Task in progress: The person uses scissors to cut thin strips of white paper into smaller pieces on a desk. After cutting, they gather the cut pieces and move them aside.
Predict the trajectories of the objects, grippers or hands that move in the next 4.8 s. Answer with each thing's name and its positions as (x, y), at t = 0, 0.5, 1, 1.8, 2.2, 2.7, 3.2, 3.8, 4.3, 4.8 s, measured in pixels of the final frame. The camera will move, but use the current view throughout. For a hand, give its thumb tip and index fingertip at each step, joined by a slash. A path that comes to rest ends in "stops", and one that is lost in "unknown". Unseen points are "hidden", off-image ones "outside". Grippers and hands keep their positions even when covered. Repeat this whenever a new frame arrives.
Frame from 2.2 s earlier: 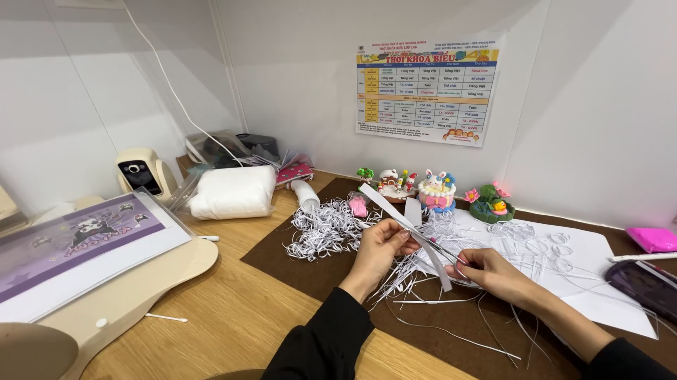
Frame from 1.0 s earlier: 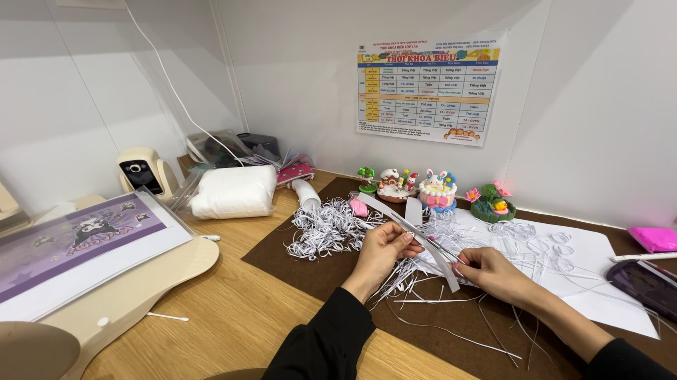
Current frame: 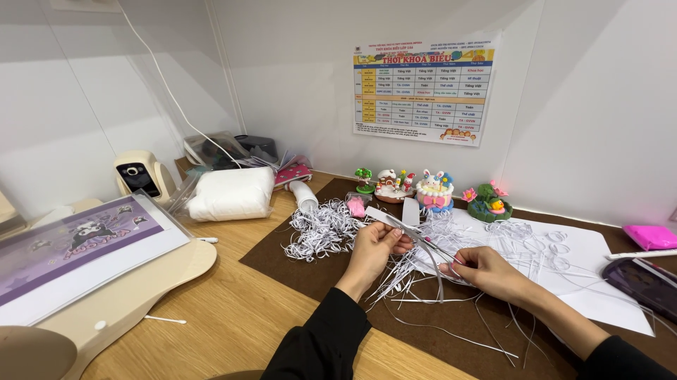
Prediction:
metal scissors: (429, 243) (428, 243) (428, 243) (427, 246) (428, 246) (450, 237) (442, 232) (440, 238) (439, 237) (432, 244)
long white paper strip: (406, 230) (407, 233) (409, 235) (415, 244) (420, 250) (421, 244) (422, 240) (427, 244) (406, 226) (400, 221)
left hand: (399, 229)/(403, 233) (404, 235)/(408, 239) (405, 237)/(408, 240) (419, 251)/(423, 255) (425, 259)/(428, 263) (411, 241)/(413, 245) (397, 227)/(401, 230) (419, 239)/(418, 238) (400, 226)/(396, 220) (396, 224)/(393, 224)
right hand: (451, 269)/(456, 281) (450, 271)/(456, 282) (452, 270)/(460, 282) (451, 271)/(459, 283) (449, 271)/(462, 281) (448, 255)/(459, 273) (448, 255)/(458, 270) (449, 258)/(459, 269) (451, 269)/(454, 266) (446, 281)/(451, 278)

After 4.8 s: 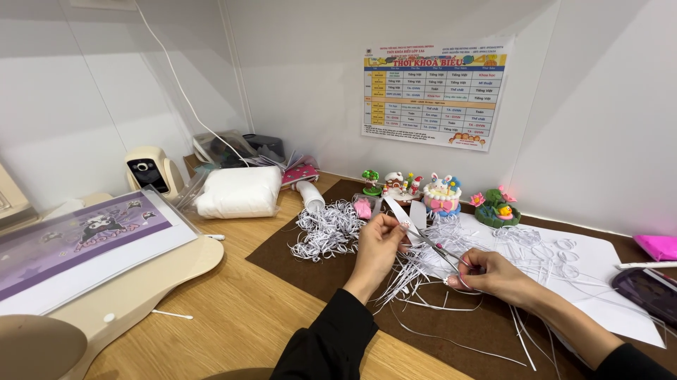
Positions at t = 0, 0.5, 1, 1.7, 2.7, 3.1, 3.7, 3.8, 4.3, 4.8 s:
left hand: (404, 227)/(400, 227) (411, 229)/(409, 232) (401, 221)/(404, 230) (412, 237)/(414, 234) (411, 235)/(414, 231) (417, 239)/(418, 235) (419, 240)/(421, 238) (419, 240)/(419, 238) (403, 230)/(405, 232) (404, 232)/(408, 234)

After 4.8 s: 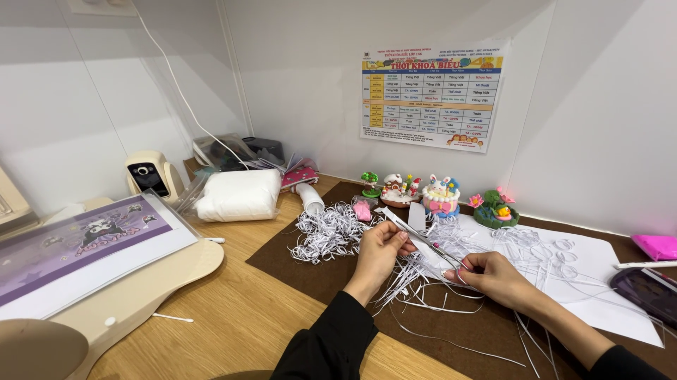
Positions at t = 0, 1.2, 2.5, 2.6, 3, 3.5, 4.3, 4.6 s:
right hand: (458, 278)/(462, 287) (449, 272)/(469, 283) (448, 271)/(470, 284) (451, 271)/(467, 283) (450, 270)/(471, 284) (444, 273)/(474, 281) (449, 271)/(468, 283) (455, 270)/(468, 282)

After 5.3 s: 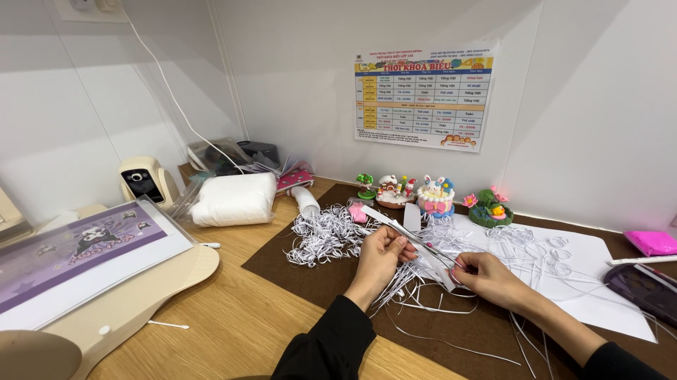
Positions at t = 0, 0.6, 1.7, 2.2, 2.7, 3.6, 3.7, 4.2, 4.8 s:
long white paper strip: (407, 235) (402, 232) (403, 231) (402, 226) (404, 232) (411, 239) (415, 243) (418, 246) (419, 250)
left hand: (405, 239)/(405, 243) (405, 239)/(406, 242) (401, 235)/(404, 235) (389, 227)/(392, 227) (399, 233)/(402, 234) (409, 242)/(411, 243) (414, 247)/(415, 247) (413, 248)/(413, 248) (415, 252)/(418, 251)

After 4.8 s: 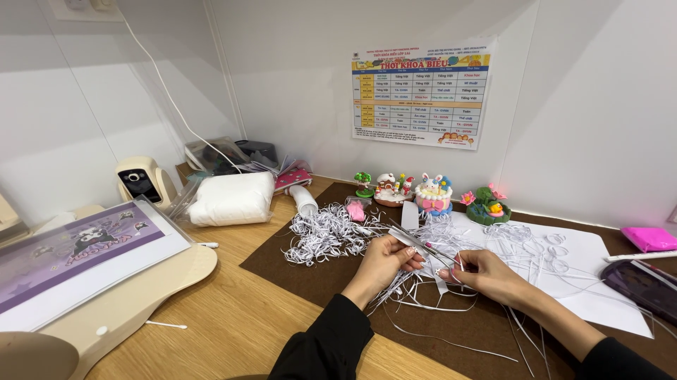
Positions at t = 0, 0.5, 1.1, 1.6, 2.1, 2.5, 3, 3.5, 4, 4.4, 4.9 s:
metal scissors: (431, 248) (431, 247) (449, 232) (440, 228) (422, 247) (422, 248) (423, 249) (424, 247) (425, 248) (424, 248) (434, 238)
long white paper strip: (418, 248) (420, 252) (418, 240) (436, 257) (365, 213) (379, 220) (384, 224) (384, 224) (387, 228) (390, 230) (400, 213)
left hand: (414, 250)/(416, 249) (417, 250)/(421, 249) (399, 232)/(402, 235) (436, 265)/(434, 265) (382, 226)/(384, 214) (397, 238)/(394, 220) (400, 243)/(397, 218) (402, 242)/(395, 217) (406, 247)/(402, 222) (410, 249)/(405, 224) (396, 231)/(393, 219)
right hand: (446, 273)/(455, 284) (450, 273)/(457, 285) (439, 254)/(441, 268) (439, 250)/(438, 259) (431, 274)/(447, 275) (431, 273)/(453, 273) (433, 273)/(458, 277) (436, 270)/(462, 279) (436, 270)/(465, 279) (436, 271)/(466, 278) (448, 263)/(454, 276)

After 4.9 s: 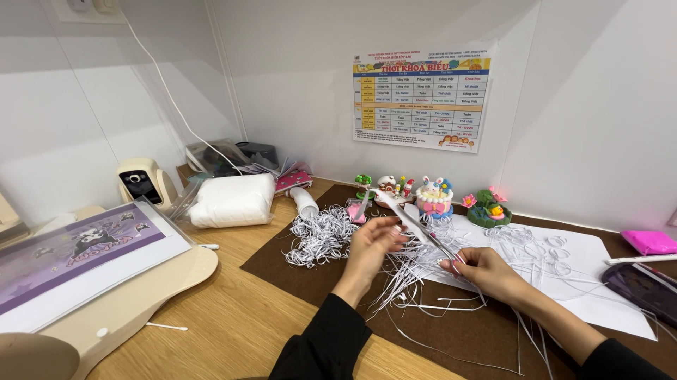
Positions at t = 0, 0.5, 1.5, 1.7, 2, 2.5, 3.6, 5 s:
long white paper strip: (400, 214) (396, 224) (404, 234) (404, 234) (404, 234) (400, 232) (401, 232) (392, 226)
left hand: (397, 233)/(394, 220) (393, 227)/(393, 226) (404, 237)/(404, 238) (403, 238)/(404, 238) (404, 239)/(404, 239) (383, 224)/(383, 223) (398, 234)/(399, 234) (389, 230)/(389, 228)

